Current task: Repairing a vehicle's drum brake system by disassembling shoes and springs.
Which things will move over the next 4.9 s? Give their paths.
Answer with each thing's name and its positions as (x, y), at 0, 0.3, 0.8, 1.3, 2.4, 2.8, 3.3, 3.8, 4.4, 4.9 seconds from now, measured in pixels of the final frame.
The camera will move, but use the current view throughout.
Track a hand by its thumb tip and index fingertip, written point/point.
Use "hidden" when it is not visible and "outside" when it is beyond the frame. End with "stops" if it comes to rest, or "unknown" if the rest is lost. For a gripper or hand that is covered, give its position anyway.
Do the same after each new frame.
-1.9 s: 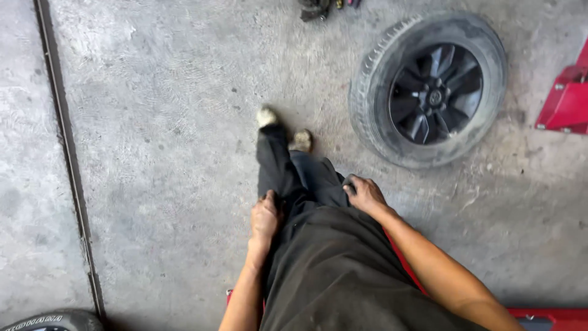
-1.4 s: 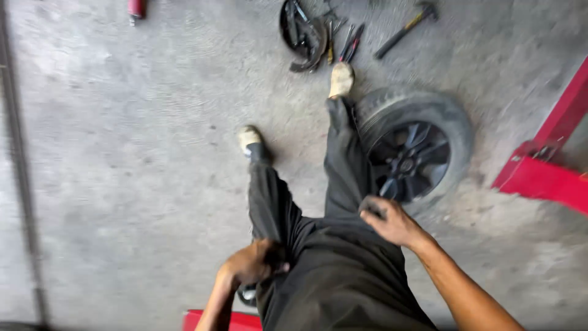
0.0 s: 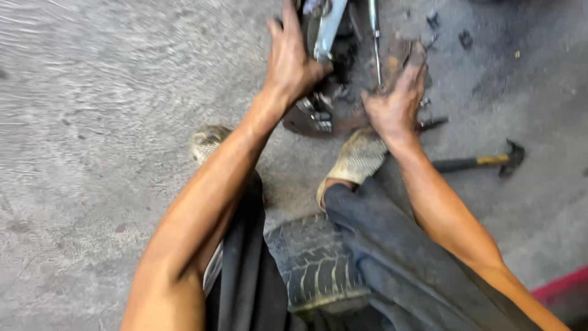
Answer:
rusty drum brake shoe assembly: (342, 64) (318, 80) (300, 101) (290, 128) (277, 119) (293, 123) (294, 117) (301, 114) (306, 111) (301, 108)
left hand: (328, 65)/outside (294, 102)/(228, 47) (273, 132)/(195, 96) (254, 131)/(188, 99) (235, 108)/(167, 99) (240, 112)/(192, 97) (256, 109)/(214, 108) (267, 107)/(208, 88) (273, 102)/(278, 94) (277, 111)/(272, 105)
right hand: (365, 91)/(420, 47) (345, 88)/(386, 56) (337, 113)/(351, 77) (298, 191)/(323, 138) (291, 169)/(307, 117) (306, 137)/(304, 89) (310, 113)/(313, 86) (314, 112)/(318, 85) (316, 108)/(321, 79) (317, 98)/(321, 76)

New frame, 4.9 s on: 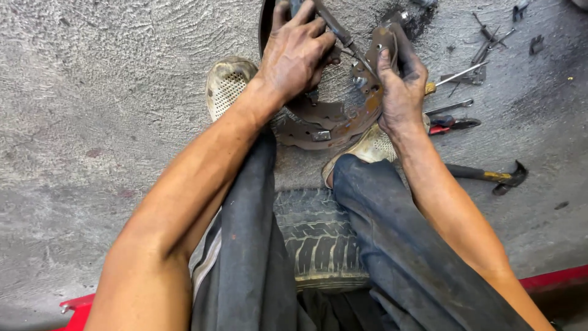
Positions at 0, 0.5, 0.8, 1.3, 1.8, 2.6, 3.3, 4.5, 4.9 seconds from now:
rusty drum brake shoe assembly: (331, 66) (328, 71) (323, 68) (324, 81) (326, 83) (323, 85) stops
left hand: (329, 55)/(325, 46) (324, 59)/(327, 51) (308, 44)/(307, 21) (346, 69)/(344, 55) (337, 64)/(341, 49) (338, 47)/(352, 38) (332, 57)/(341, 50) (328, 50)/(340, 49) (335, 56)/(355, 46)
right hand: (381, 53)/(395, 26) (376, 64)/(384, 36) (365, 72)/(380, 37) (362, 77)/(378, 39) stops

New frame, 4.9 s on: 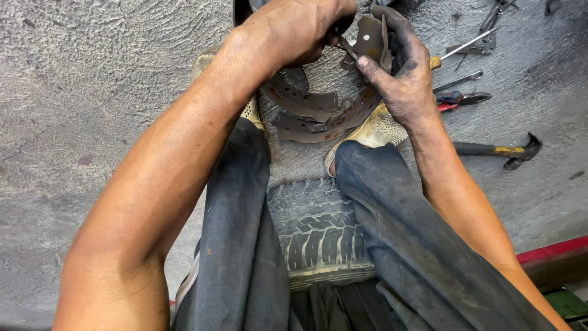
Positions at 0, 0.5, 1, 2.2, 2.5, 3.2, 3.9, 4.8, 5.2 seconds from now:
rusty drum brake shoe assembly: (315, 70) (314, 72) (314, 72) (313, 70) (312, 70) (311, 70) (313, 78) (281, 95) (282, 94)
left hand: (329, 37)/(350, 24) (339, 43)/(345, 25) (328, 40)/(344, 21) (333, 37)/(331, 33) (329, 46)/(344, 21) (322, 55)/(352, 6) (320, 62)/(327, 49) (283, 107)/(300, 98) (295, 102)/(298, 92)
right hand: (358, 58)/(374, 11) (358, 59)/(374, 12) (358, 59)/(374, 11) (355, 59)/(372, 12) (354, 56)/(371, 10) (352, 53)/(367, 6) (343, 80)/(373, 28) (320, 131)/(347, 86) (322, 127)/(350, 80)

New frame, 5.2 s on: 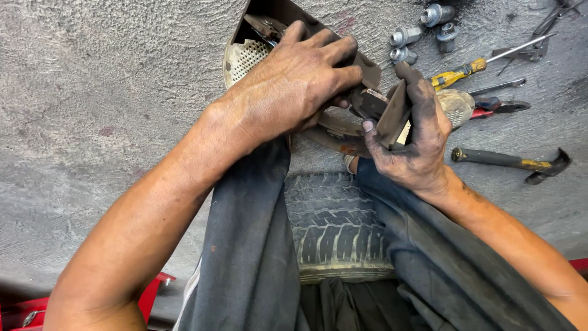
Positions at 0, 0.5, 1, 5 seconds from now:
rusty drum brake shoe assembly: (331, 85) (331, 89) (331, 92) (387, 54)
left hand: (343, 93)/(347, 84) (324, 105)/(356, 73) (342, 80)/(361, 61) (334, 43)/(337, 38)
right hand: (367, 123)/(412, 76) (367, 120)/(412, 72) (369, 108)/(401, 55) (435, 42)/outside

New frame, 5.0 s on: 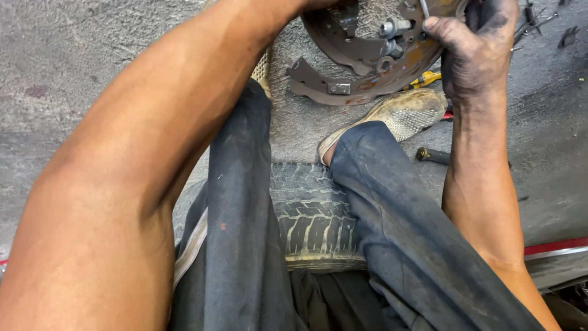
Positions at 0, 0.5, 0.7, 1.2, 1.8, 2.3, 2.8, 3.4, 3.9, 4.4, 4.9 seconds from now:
rusty drum brake shoe assembly: (377, 32) (352, 42) (340, 47) (303, 62) (295, 65) (285, 78) (285, 81) (294, 84) (293, 83) (288, 83) (299, 73)

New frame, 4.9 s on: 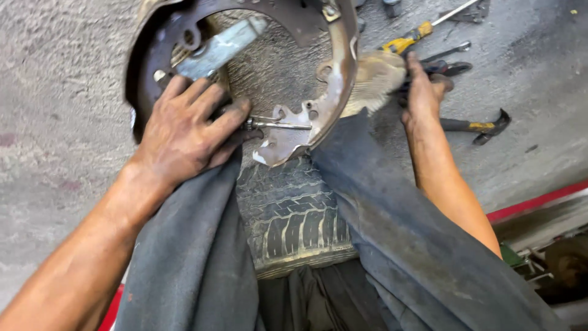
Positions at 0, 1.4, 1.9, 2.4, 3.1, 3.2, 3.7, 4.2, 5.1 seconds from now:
rusty drum brake shoe assembly: (243, 74) (212, 55) (211, 51) (213, 54) (212, 58) (212, 59) (211, 58) (211, 58) (211, 53)
yellow-handled screwdriver: (428, 27) (293, 111) (297, 110) (293, 108) (291, 108) (291, 108) (291, 102) stops
left hand: (243, 125)/(245, 104) (216, 100)/(218, 67) (219, 89)/(218, 75) (226, 88)/(226, 68) (239, 84)/(222, 79) (238, 83)/(222, 77) (237, 81)/(220, 76) stops
right hand: (411, 52)/(431, 72) (313, 132)/(308, 102) (319, 130)/(311, 102) (314, 128)/(309, 101) (312, 128)/(308, 100) (313, 127)/(308, 99) (309, 120)/(308, 95) (303, 125)/(310, 106) (303, 120)/(312, 115)

